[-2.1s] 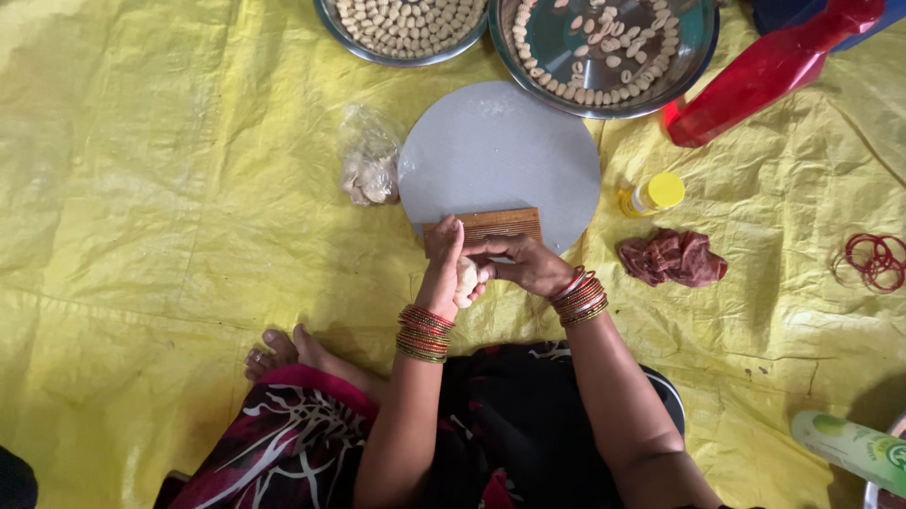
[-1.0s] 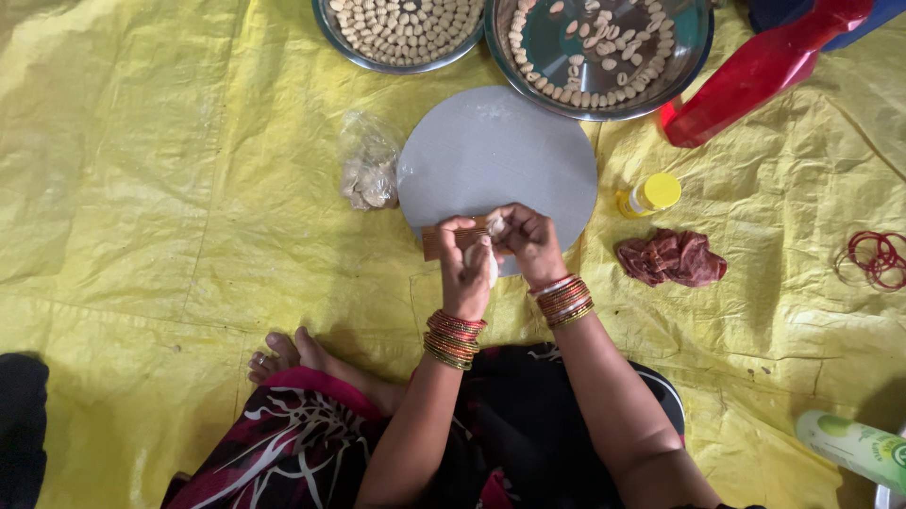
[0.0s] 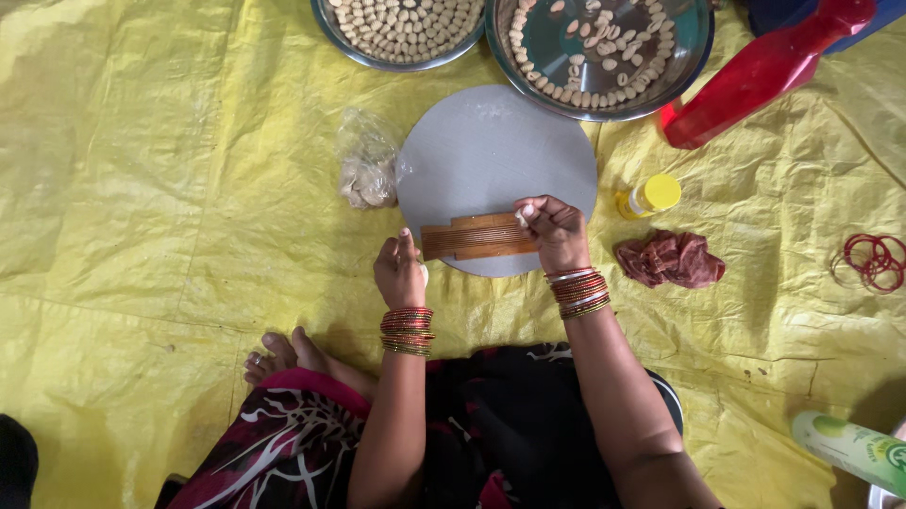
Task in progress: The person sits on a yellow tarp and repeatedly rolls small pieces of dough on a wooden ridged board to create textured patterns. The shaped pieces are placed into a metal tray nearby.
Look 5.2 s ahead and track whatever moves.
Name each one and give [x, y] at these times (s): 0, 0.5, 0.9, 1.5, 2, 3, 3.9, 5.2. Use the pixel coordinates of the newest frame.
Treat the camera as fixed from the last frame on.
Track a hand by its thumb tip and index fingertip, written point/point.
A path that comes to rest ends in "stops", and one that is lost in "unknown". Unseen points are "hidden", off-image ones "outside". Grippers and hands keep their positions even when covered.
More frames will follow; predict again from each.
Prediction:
ridged wooden board: [478, 238] [478, 238] [478, 238] [478, 238] [478, 238] [479, 236] [476, 236] [461, 231]
small dough piece: [525, 213] [516, 214] [519, 215] [529, 211] [522, 210] [524, 213] [521, 213] [481, 231]
left hand: [402, 228]/[412, 256] [410, 231]/[413, 257] [411, 235]/[414, 257] [416, 238]/[408, 252] [424, 238]/[423, 253] [424, 238]/[427, 259] [427, 239]/[426, 259] [446, 228]/[439, 246]
right hand: [525, 207]/[521, 205] [516, 208]/[509, 209] [521, 210]/[515, 205] [528, 209]/[523, 199] [522, 205]/[518, 212] [524, 217]/[521, 202] [520, 210]/[513, 208] [485, 231]/[484, 225]

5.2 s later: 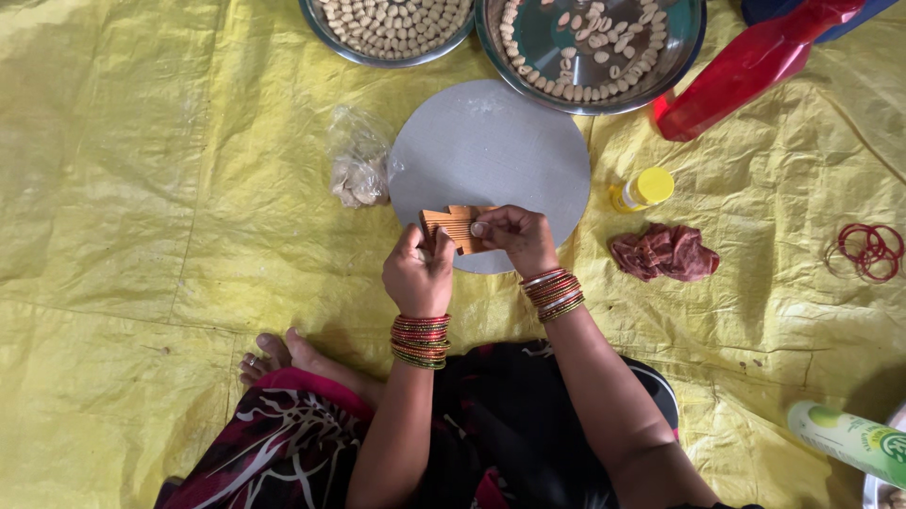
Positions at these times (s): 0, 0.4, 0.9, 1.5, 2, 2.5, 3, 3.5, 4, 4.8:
large dough lump: hidden hidden [419, 258] [418, 253] [405, 250] [394, 248] [458, 275] [464, 276] [472, 258] [445, 256]
small dough piece: [477, 229] [481, 228] [489, 227] [500, 228] [509, 230] [577, 93] [562, 67] stops
small dough piece: hidden hidden hidden hidden hidden hidden hidden hidden [485, 232] [501, 213]
left hand: [443, 228]/[436, 246] [442, 231]/[433, 245] [439, 231]/[432, 244] [440, 229]/[432, 239] [424, 237]/[413, 256] [416, 230]/[397, 229] [446, 220]/[446, 213] [471, 240]/[470, 219] [478, 233]/[454, 214] [467, 232]/[456, 235]
right hand: [481, 229]/[481, 223] [490, 230]/[485, 222] [498, 227]/[495, 222] [513, 232]/[505, 223] [503, 233]/[508, 223] [581, 181]/[574, 161] [467, 273]/[453, 243] [479, 257]/[468, 248] [485, 232]/[476, 233] [515, 211]/[508, 207]

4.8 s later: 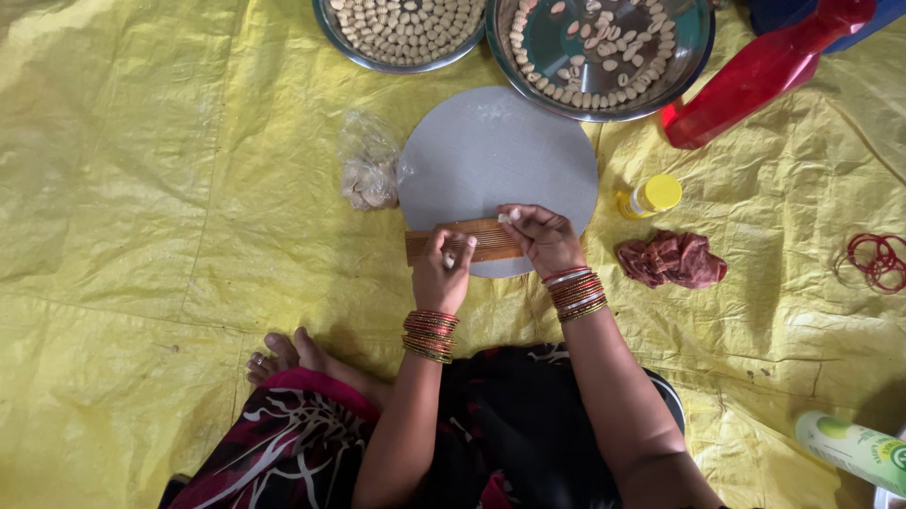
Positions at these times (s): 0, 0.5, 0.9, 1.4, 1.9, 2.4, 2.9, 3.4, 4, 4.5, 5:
ridged wooden board: [464, 242] [465, 241] [470, 239] [467, 248] [445, 246] [451, 258] [451, 258] [451, 258] [451, 258] [485, 277] [481, 255]
large dough lump: [449, 260] hidden hidden hidden hidden hidden [450, 200] [447, 201] hidden hidden hidden
small dough piece: [504, 218] [523, 214] [527, 207] [550, 222] [536, 247] [558, 244] [546, 235] [523, 248] [528, 267] [558, 267] [543, 268]
left hand: [471, 236]/[460, 240] [482, 263]/[452, 225] [483, 262]/[456, 228] [480, 269]/[467, 255] [453, 264]/[448, 258] [467, 250]/[445, 234] [476, 223]/[468, 220] [466, 235]/[459, 235] [447, 259]/[446, 258] [432, 297]/[413, 256] [435, 280]/[414, 260]
right hand: [518, 216]/[511, 212] [525, 210]/[519, 206] [531, 202]/[524, 207] [564, 202]/[546, 229] [538, 245]/[530, 229] [561, 230]/[546, 231] [545, 235]/[537, 234] [523, 244]/[520, 239] [548, 253]/[523, 265] [557, 269]/[551, 270] [545, 265]/[540, 273]

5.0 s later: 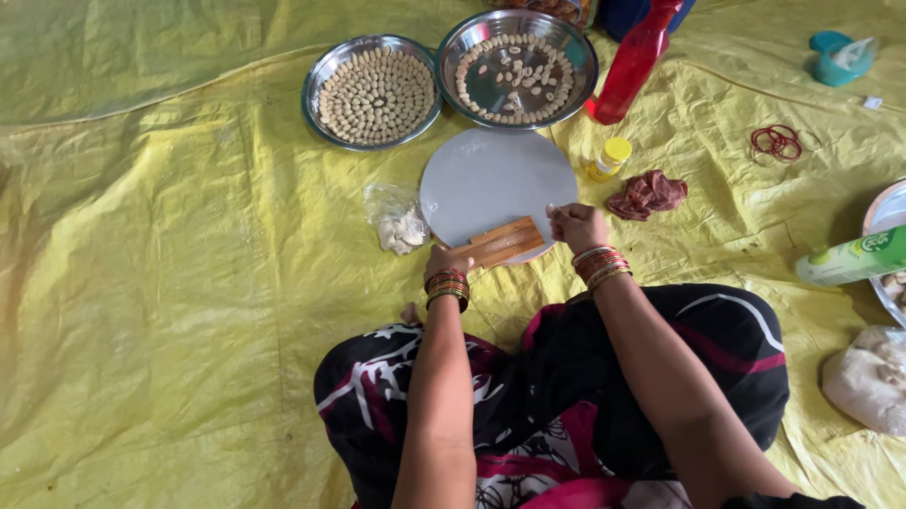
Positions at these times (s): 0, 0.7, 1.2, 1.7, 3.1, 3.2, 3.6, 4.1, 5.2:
ridged wooden board: [493, 246] [483, 241] [488, 231] [480, 229] [482, 222] [483, 222] [481, 224] [484, 232] [480, 213]
small dough piece: [552, 212] [534, 204] [519, 208] [488, 225] [512, 229] [514, 231] [528, 236] hidden hidden
left hand: [472, 260]/[447, 255] [453, 228]/[443, 237] [458, 219]/[442, 227] [459, 218]/[446, 225] [455, 216]/[446, 224] [454, 215]/[445, 224] [453, 218]/[441, 227] [440, 229]/[430, 228] [474, 210]/[480, 219]
right hand: [553, 208]/[551, 218] [538, 203]/[534, 201] [525, 208]/[520, 209] [493, 226]/[490, 220] [520, 228]/[518, 227] [523, 230]/[522, 229] [535, 232]/[528, 228] [531, 202]/[529, 201] [479, 234]/[471, 229]

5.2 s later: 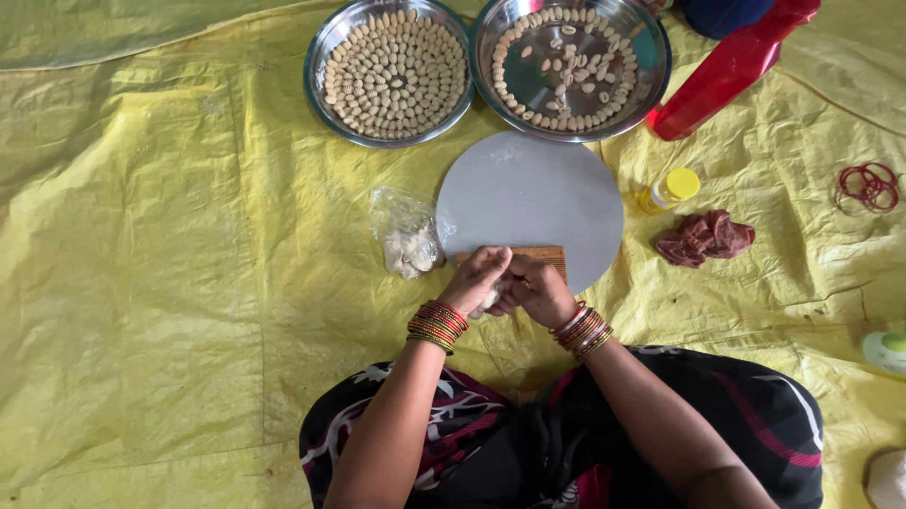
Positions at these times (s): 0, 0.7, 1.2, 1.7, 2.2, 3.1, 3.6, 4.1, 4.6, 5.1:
large dough lump: [490, 297] [495, 282] [476, 279] hidden hidden hidden hidden hidden hidden hidden
small dough piece: hidden [506, 262] [540, 237] [544, 228] [547, 230] [538, 234] [542, 237] [542, 241] [522, 246] [518, 248]
left hand: [503, 255]/[507, 256] [499, 250]/[491, 243] [475, 245]/[476, 238] [468, 247]/[457, 261] [463, 256]/[443, 255] [470, 263]/[440, 261] [488, 259]/[465, 270] [481, 253]/[466, 266] [483, 251]/[471, 260] [479, 253]/[465, 266]
right hand: [507, 283]/[498, 277] [511, 267]/[499, 259] [545, 238]/[538, 233] [545, 226]/[538, 224] [548, 220]/[540, 240] [540, 233]/[535, 230] [547, 227]/[536, 231] [549, 228]/[538, 243] [522, 248]/[519, 241] [520, 250]/[520, 245]

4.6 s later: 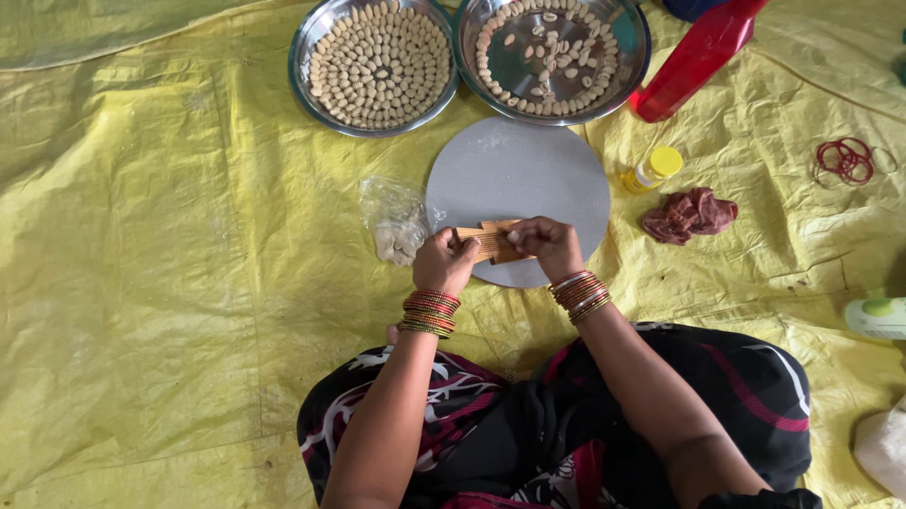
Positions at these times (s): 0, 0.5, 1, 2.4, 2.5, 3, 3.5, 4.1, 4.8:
large dough lump: hidden hidden hidden hidden hidden [489, 281] [490, 276] [496, 264] hidden
small dough piece: [514, 236] [510, 239] [520, 240] [577, 99] [582, 88] hidden hidden hidden hidden
left hand: [476, 241]/[464, 250] [471, 243]/[458, 257] [469, 245]/[455, 260] [466, 259]/[445, 260] [463, 257]/[442, 256] [492, 228]/[492, 233] [502, 240]/[504, 230] [503, 237]/[495, 223] [471, 239]/[470, 245]
right hand: [514, 238]/[512, 231] [512, 240]/[513, 236] [524, 240]/[522, 234] [570, 173]/[571, 166] [585, 143]/[583, 129] [504, 282]/[492, 256] [509, 259]/[500, 254] [509, 236]/[502, 230] [524, 226]/[522, 219]

